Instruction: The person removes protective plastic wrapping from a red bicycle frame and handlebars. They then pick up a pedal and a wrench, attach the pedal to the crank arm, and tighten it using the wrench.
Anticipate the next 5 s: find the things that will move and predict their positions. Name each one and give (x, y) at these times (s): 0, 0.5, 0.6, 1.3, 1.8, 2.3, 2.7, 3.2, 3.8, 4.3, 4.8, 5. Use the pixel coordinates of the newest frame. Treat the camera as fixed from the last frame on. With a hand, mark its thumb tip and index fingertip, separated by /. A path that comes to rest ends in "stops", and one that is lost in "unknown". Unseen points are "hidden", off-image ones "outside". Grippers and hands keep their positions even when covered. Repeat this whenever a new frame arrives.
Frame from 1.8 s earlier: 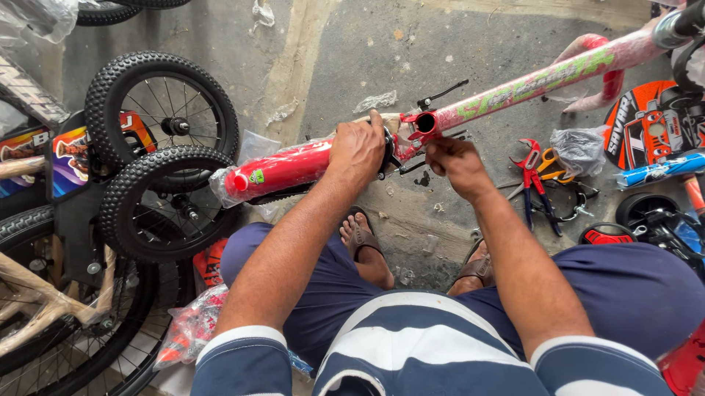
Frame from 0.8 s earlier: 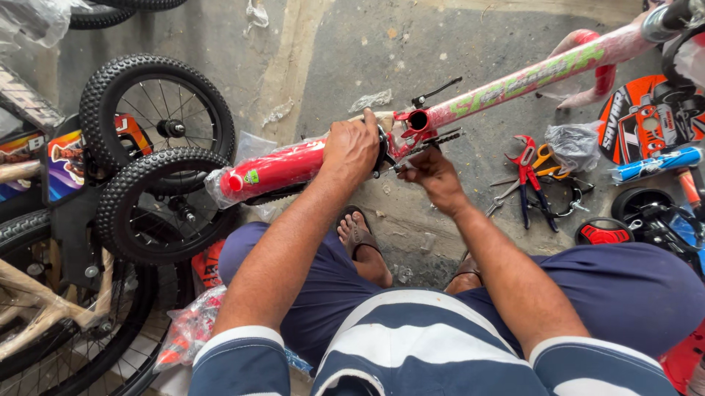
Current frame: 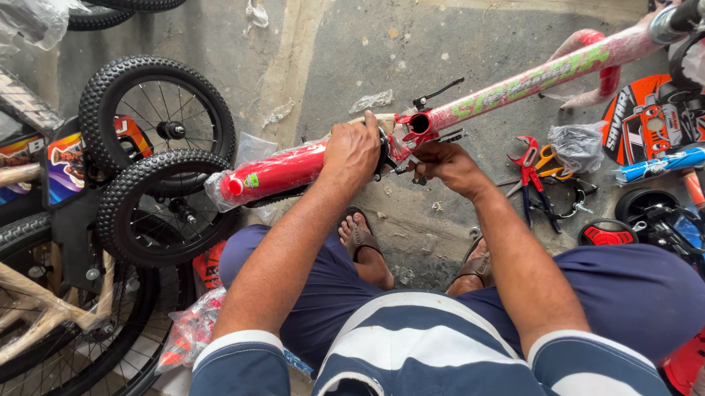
small silver wrench: (410, 163) (398, 167) (390, 176) (411, 153) (415, 152) (422, 145) (419, 151) (403, 169) (403, 164) (401, 167) (384, 172) (389, 170)
right hand: (420, 168)/(413, 154) (394, 177)/(393, 171) (386, 181)/(385, 174) (427, 145)/(428, 142) (428, 137)/(429, 135) (439, 133)/(438, 131) (434, 148)/(435, 144) (407, 179)/(406, 156) (408, 173)/(405, 158) (408, 164)/(400, 161) (383, 175)/(374, 175) (387, 173)/(383, 173)

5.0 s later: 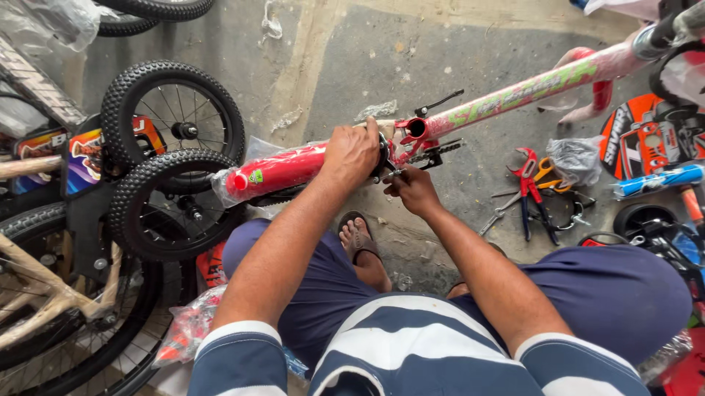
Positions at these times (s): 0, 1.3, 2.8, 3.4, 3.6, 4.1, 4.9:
small silver wrench: (397, 175) (413, 160) (408, 173) (437, 198) (449, 216) stops
red pliers with dark blue grips: (530, 188) (530, 188) (530, 188) (530, 188) (530, 188) (522, 199) (471, 349)
left hand: (367, 142)/(367, 116) (366, 145)/(367, 119) (370, 145)/(371, 118) (373, 145)/(376, 119) (373, 146)/(377, 119) (376, 147)/(379, 120) (441, 244)/(433, 240)
right hand: (394, 177)/(390, 177) (419, 164)/(414, 160) (412, 171)/(409, 169) (439, 208)/(445, 206) (507, 187)/(521, 183) (519, 201)/(527, 194) (474, 247)/(477, 231)

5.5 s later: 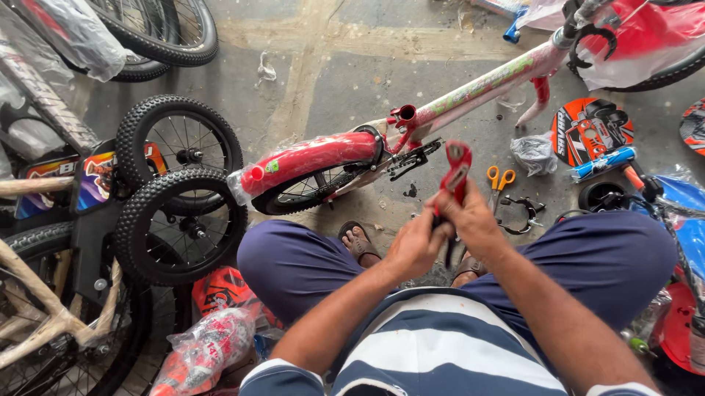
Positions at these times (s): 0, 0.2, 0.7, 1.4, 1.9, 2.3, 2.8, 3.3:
red pliers with dark blue grips: (453, 192) (457, 206) (429, 183) (417, 169) (412, 171) (410, 170) (415, 169) (417, 218)
left hand: (448, 230)/(441, 217) (415, 217)/(404, 200) (367, 151)/(370, 126) (364, 150)/(370, 125) (365, 148)/(369, 124) (363, 148)/(368, 124) (363, 149)/(368, 126) (362, 147)/(364, 121)
right hand: (443, 197)/(443, 189) (437, 206)/(444, 193) (426, 208)/(421, 213) (418, 186)/(409, 192) (404, 194)/(397, 200) (400, 193)/(395, 202) (407, 188)/(403, 200) (409, 232)/(411, 238)

